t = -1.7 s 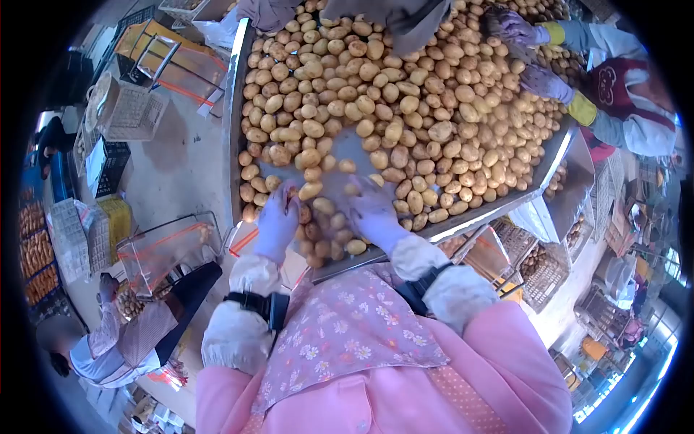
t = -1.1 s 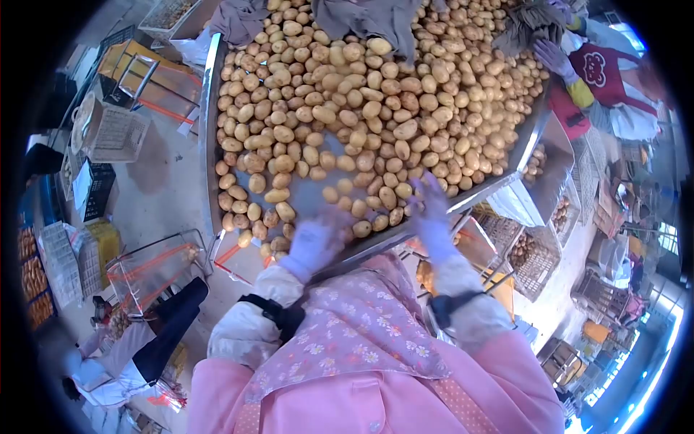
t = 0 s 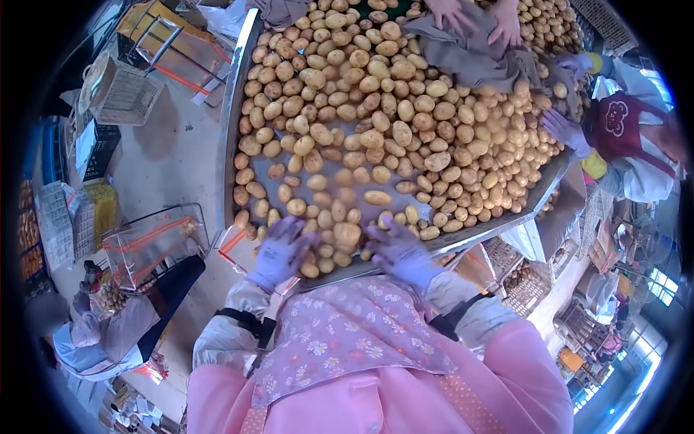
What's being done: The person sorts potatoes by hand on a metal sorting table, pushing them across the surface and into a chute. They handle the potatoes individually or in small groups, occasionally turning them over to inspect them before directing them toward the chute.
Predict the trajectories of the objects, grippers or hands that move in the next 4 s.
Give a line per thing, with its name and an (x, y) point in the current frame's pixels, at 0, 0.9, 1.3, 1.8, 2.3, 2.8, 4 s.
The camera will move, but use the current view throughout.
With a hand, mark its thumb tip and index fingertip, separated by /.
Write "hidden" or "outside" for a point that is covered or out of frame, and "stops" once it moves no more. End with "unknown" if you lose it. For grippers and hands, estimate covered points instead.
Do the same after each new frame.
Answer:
heap of yellow potatoes: (385, 136) (403, 132) (405, 143) (392, 113) (396, 119) (402, 115) (408, 140)
left hand: (304, 254)/(314, 237) (369, 256)/(385, 234) (347, 259)/(355, 246) (269, 177)/(259, 152) (308, 266)/(316, 248) (322, 162)/(324, 139) (380, 273)/(389, 249)
right hand: (378, 253)/(375, 235) (408, 242)/(403, 231) (419, 233)/(420, 215) (329, 165)/(345, 121) (370, 249)/(367, 223) (356, 204)/(352, 176) (396, 249)/(390, 237)

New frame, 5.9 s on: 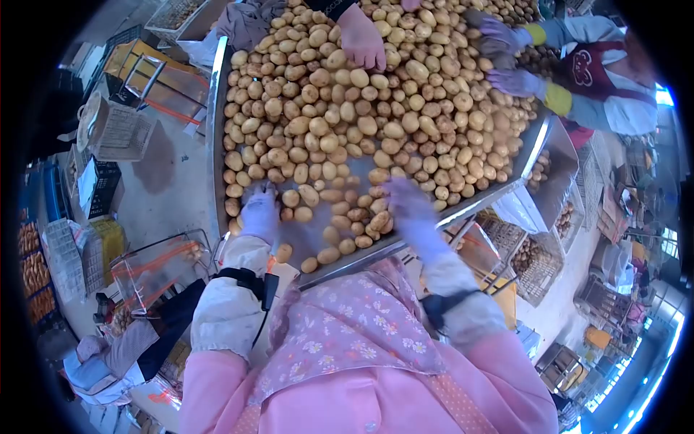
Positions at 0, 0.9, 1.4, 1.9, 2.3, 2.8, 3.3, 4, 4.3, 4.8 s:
heap of yellow potatoes: (367, 119) (375, 102) (373, 111) (366, 106) (360, 110) (361, 112) (367, 117) (368, 126) (368, 113) (361, 113)
left hand: (275, 204)/(270, 186) (288, 208)/(280, 188) (468, 281)/(482, 260) (329, 253)/(338, 234) (245, 197)/(238, 178) (306, 256)/(318, 239) (338, 242)/(348, 226) (293, 190)/(284, 171) (301, 244)/(302, 219) (310, 215)/(313, 201)
right hand: (398, 202)/(397, 189) (362, 173)/(360, 162) (486, 256)/(472, 252) (403, 209)/(410, 185) (329, 159)/(330, 121) (381, 231)/(382, 210) (356, 171)/(351, 158) (433, 224)/(443, 201) (353, 216)/(345, 188) (333, 170)/(327, 154)

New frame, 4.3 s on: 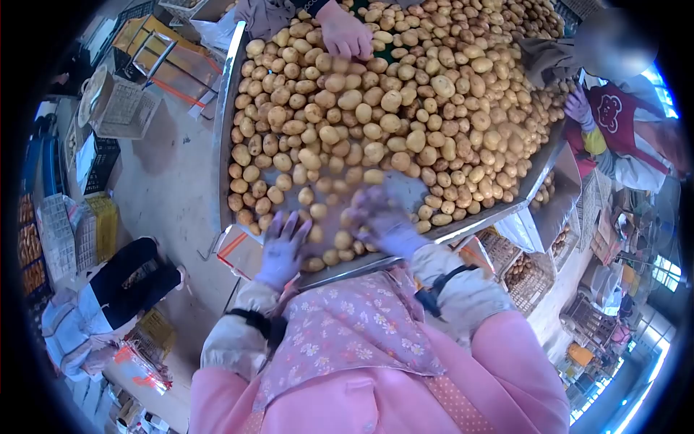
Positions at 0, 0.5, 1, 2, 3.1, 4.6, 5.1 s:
heap of yellow potatoes: (388, 122) (380, 120) (388, 123) (381, 108) (389, 130) (382, 113) (397, 133)
left hand: (306, 246)/(309, 222) (317, 218)/(321, 203) (322, 237)/(319, 215) (265, 187)/(265, 169) (393, 256)/(403, 232) (286, 162)/(284, 157) (352, 212)/(349, 197)
right hand: (361, 223)/(355, 194) (346, 175)/(342, 159) (345, 217)/(340, 206) (328, 164)/(333, 127) (411, 249)/(413, 233) (395, 223)/(394, 204) (413, 225)/(401, 214)

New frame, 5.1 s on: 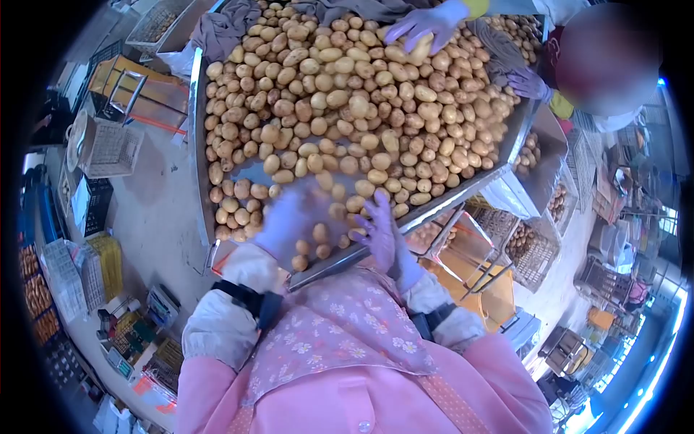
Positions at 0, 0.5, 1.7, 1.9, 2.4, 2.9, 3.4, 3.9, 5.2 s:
heap of yellow potatoes: (349, 119) (352, 114) (343, 105) (332, 93) (323, 92) (336, 93) (348, 98) (353, 106) (360, 89)
left hand: (321, 204)/(319, 190) (333, 167)/(339, 160) (313, 244)/(323, 221) (282, 259)/(284, 237) (280, 200)/(268, 173) (255, 236)/(250, 218) (305, 163)/(312, 155) (278, 206)/(284, 198) (317, 222)/(321, 204)
right hand: (383, 206)/(372, 198) (438, 216)/(439, 204) (361, 204)/(367, 178) (339, 207)/(328, 176) (349, 200)/(339, 174) (303, 224)/(294, 214) (393, 199)/(392, 194) (348, 221)/(338, 209) (317, 175)/(306, 164)

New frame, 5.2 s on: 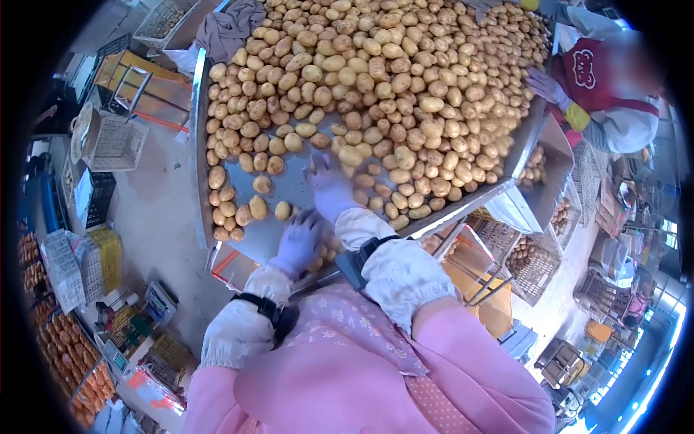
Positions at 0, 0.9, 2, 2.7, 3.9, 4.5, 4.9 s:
heap of yellow potatoes: (363, 98) (352, 97) (359, 101) (334, 111) (344, 133) (353, 132) (352, 117)
left hand: (315, 231)/(320, 214) (291, 249)/(293, 229) (245, 226)/(244, 202) (279, 270)/(284, 252) (275, 267)/(272, 255) (293, 276)/(286, 265) (360, 213)/(364, 191)
right hand: (317, 185)/(306, 172) (363, 197)/(373, 170) (358, 177)/(353, 151) (354, 234)/(350, 208) (389, 229)/(395, 211) (321, 229)/(316, 217) (419, 254)/(420, 245)

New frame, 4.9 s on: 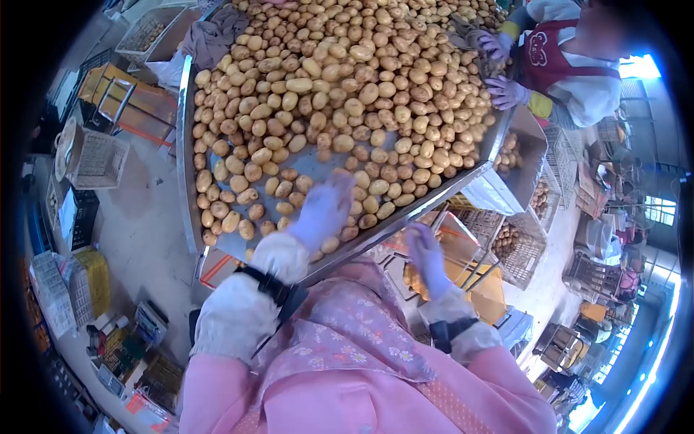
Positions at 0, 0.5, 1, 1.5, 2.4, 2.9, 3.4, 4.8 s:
heap of yellow potatoes: (336, 109) (327, 97) (320, 91) (325, 110) (318, 94) (316, 109) (333, 117) (342, 121)
left hand: (349, 200)/(351, 179) (309, 229)/(312, 218) (239, 184)/(239, 161) (325, 232)/(328, 208) (285, 224)/(289, 203) (268, 178)/(261, 168) (277, 193)/(272, 186) (359, 236)/(362, 208)
right hand: (408, 238)/(408, 230) (348, 203)/(352, 179) (290, 173)/(281, 147) (359, 223)/(355, 210) (300, 138)/(301, 115) (330, 222)/(325, 208) (317, 181)/(310, 166) (399, 232)/(387, 229)

